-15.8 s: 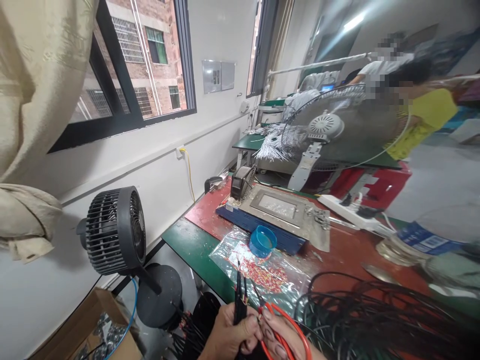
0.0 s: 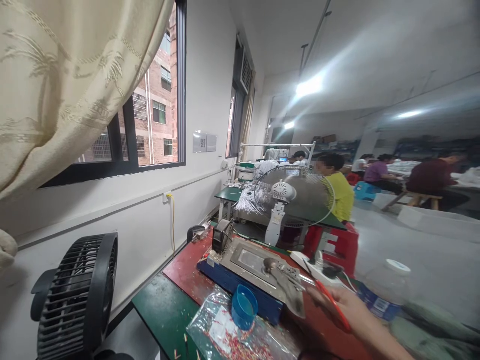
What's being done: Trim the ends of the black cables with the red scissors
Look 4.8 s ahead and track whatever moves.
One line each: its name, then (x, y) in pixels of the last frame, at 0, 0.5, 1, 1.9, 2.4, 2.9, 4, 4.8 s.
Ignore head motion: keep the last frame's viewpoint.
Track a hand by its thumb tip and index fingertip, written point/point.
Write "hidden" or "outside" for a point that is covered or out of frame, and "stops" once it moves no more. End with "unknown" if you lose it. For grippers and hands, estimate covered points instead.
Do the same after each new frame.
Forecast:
red scissors: (329, 300) (335, 307) (340, 313) outside hidden hidden outside outside
bundle of black cables: hidden hidden (186, 359) hidden hidden outside outside outside
flat metal scraper: (289, 276) (292, 277) (297, 298) stops
right hand: (303, 291)/(322, 308) (313, 297)/(328, 315) (318, 296)/(319, 313) outside unknown

